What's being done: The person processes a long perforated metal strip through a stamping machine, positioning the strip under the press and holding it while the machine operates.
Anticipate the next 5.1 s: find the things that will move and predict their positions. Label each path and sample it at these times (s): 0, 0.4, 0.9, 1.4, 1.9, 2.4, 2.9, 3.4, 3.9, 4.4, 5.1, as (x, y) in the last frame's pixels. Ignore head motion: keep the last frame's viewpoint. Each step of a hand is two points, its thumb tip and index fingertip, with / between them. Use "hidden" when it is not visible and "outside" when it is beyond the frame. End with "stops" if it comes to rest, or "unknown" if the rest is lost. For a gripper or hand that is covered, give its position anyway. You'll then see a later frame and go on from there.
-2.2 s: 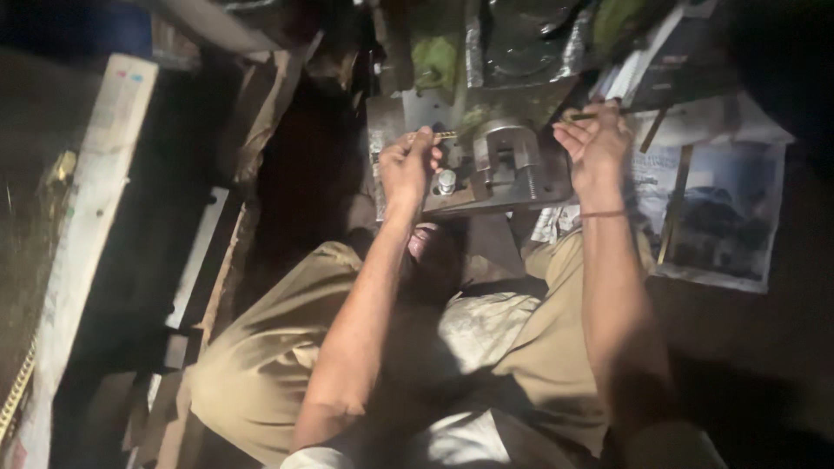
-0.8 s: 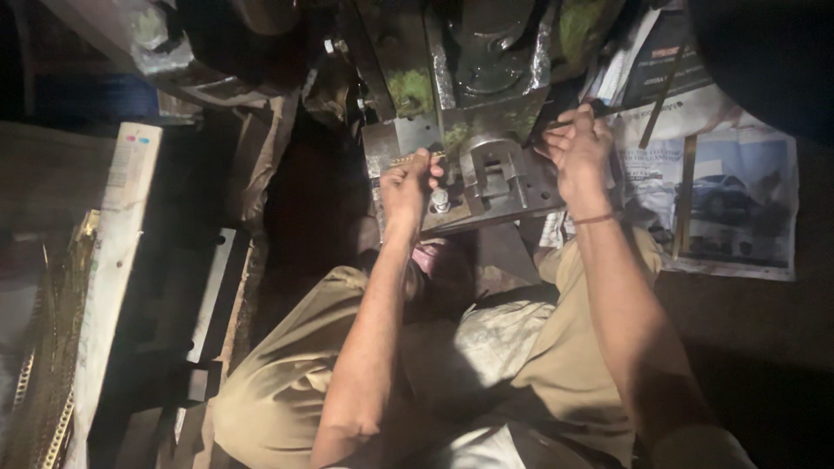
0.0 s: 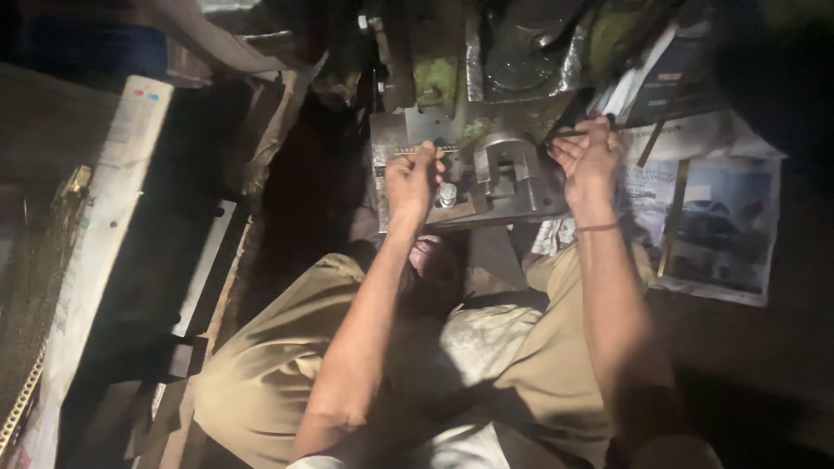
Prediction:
left hand: (428, 140)/(442, 154) (436, 142)/(449, 156) (430, 141)/(444, 153) (428, 145)/(443, 157) (435, 146)/(448, 160) (443, 141)/(455, 154) (444, 142)/(453, 153) (456, 147)/(459, 164) (448, 154)/(447, 159) (445, 148)/(451, 160) (450, 151)/(454, 162)
right hand: (599, 117)/(584, 125) (599, 114)/(580, 124) (595, 120)/(579, 122) (594, 119)/(578, 116) (595, 123)/(577, 126) (602, 117)/(583, 125) (612, 118)/(587, 124) (620, 123)/(594, 130) (616, 127)/(590, 136) stops

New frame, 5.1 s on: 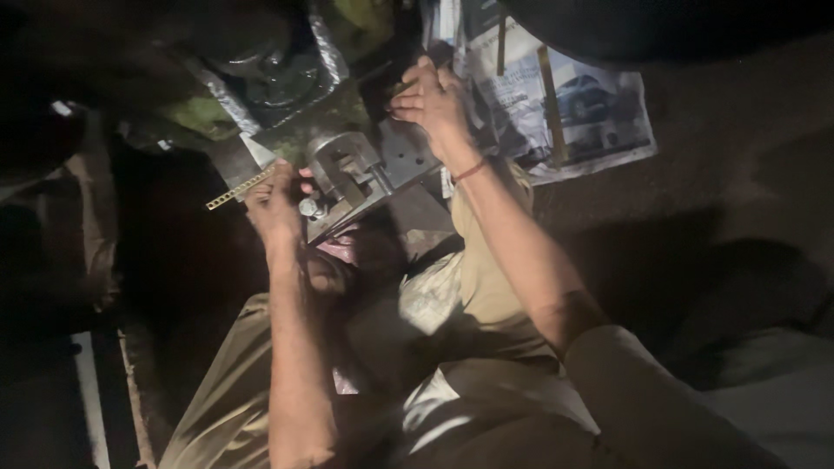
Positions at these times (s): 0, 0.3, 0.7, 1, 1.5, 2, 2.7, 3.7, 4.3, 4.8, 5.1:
left hand: (282, 161)/(296, 169) (279, 163)/(276, 175) (268, 158)/(287, 161) (268, 157)/(288, 160) (266, 156)/(289, 163) (274, 162)/(297, 169) (261, 171)/(287, 178) (265, 170)/(291, 174) (262, 172)/(289, 175) (268, 168)/(294, 173) (268, 169)/(296, 175)
right hand: (424, 61)/(410, 80) (424, 60)/(410, 80) (425, 54)/(410, 72) (425, 58)/(411, 74) (420, 59)/(408, 75) (421, 63)/(411, 78) (412, 60)/(402, 77) (403, 65)/(398, 77) stops

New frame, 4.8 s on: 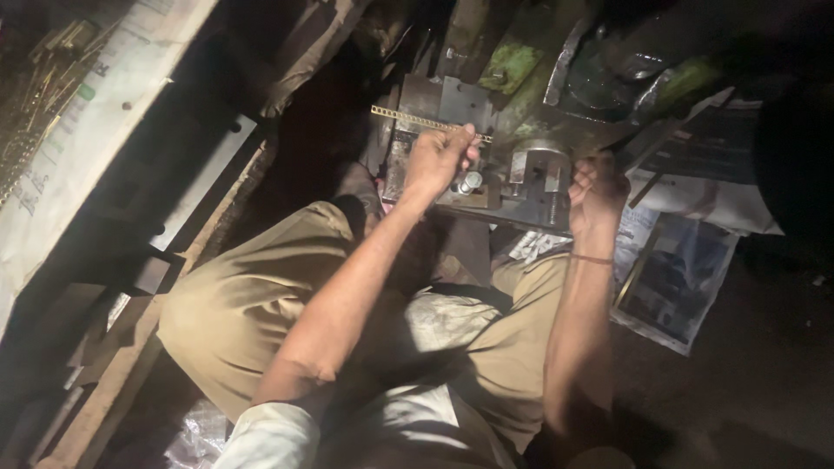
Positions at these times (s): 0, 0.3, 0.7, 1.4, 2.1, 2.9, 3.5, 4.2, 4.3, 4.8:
right hand: (607, 151)/(594, 159) (607, 153)/(593, 156) (606, 153)/(594, 157) (600, 151)/(587, 162) (592, 154)/(581, 163) (591, 156)/(583, 163) (586, 158)/(580, 169) (581, 156)/(579, 170) stops

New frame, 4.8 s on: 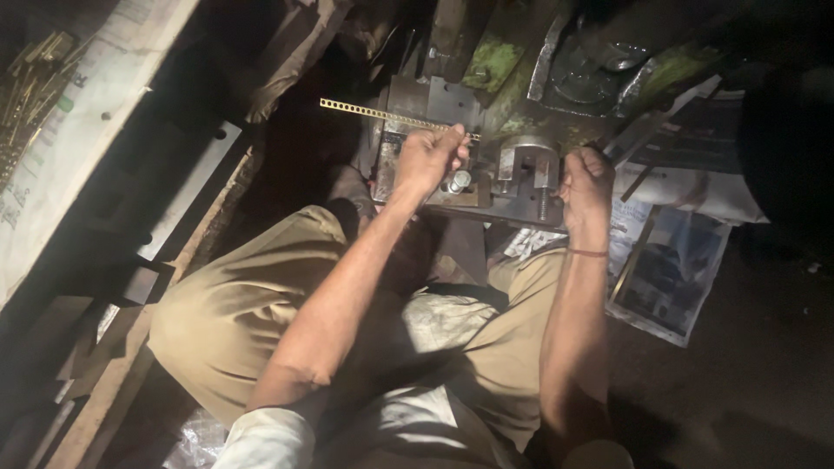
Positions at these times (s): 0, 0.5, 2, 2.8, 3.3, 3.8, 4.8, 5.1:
perforated brass strip: (430, 126) (428, 126) (421, 124) (415, 120) (408, 116) (415, 114) (402, 105) (392, 95)
right hand: (569, 154)/(569, 162) (568, 154)/(570, 163) (564, 155)/(566, 160) (565, 151)/(565, 156) (563, 148)/(563, 156) (556, 160)/(554, 162) (557, 153)/(558, 158) (588, 175)/(586, 178)

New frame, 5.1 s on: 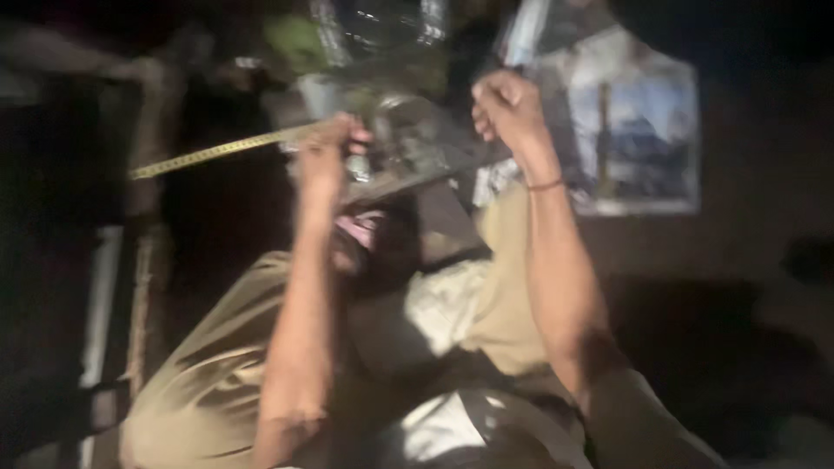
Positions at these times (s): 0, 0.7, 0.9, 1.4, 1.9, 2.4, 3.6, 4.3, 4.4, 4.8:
perforated brass strip: (265, 138) (242, 162) (240, 163) (244, 165) (233, 164) (240, 155) (244, 160) (244, 160) (241, 161) (234, 165)
plain brass strip: hidden (585, 182) (584, 183) (601, 167) (631, 192) (606, 132) (543, 104) (568, 94) stops
left hand: (344, 123)/(359, 131) (326, 133)/(336, 142) (324, 133)/(335, 143) (322, 133)/(334, 142) (315, 132)/(330, 139) (317, 131)/(326, 134) (296, 147)/(313, 155) (300, 142)/(318, 151) (295, 142)/(313, 150) (289, 144)/(306, 150)
right hand: (491, 100)/(491, 104) (589, 197)/(600, 190) (586, 194)/(596, 191) (607, 189)/(615, 195) (633, 208)/(620, 186) (514, 172)/(510, 161) (483, 117)/(468, 118) (491, 105)/(481, 100) stops

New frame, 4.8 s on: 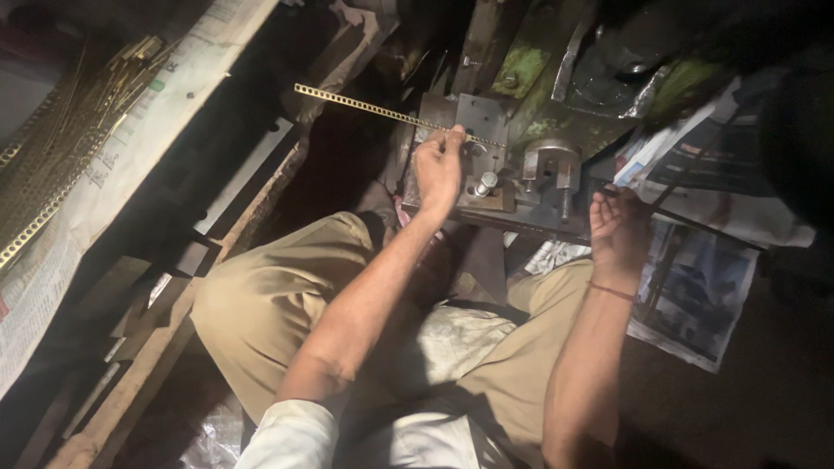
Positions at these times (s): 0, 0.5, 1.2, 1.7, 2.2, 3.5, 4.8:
perforated brass strip: (401, 117) (389, 117) (394, 195) hidden hidden hidden hidden
plain brass strip: (706, 231) (704, 229) (556, 195) (488, 219) (735, 291) (709, 180) (734, 187)
left hand: (458, 129)/(463, 141) (436, 122)/(440, 136) (421, 199)/(429, 205) (329, 217)/(313, 175) (497, 238)/(503, 239) (536, 139)/(549, 132) (533, 124)/(542, 111)
right hand: (633, 196)/(624, 189) (644, 210)/(626, 191) (551, 183)/(533, 181) (494, 218)/(495, 216) (679, 269)/(670, 262) (694, 172)/(669, 175) (694, 171)/(673, 171)

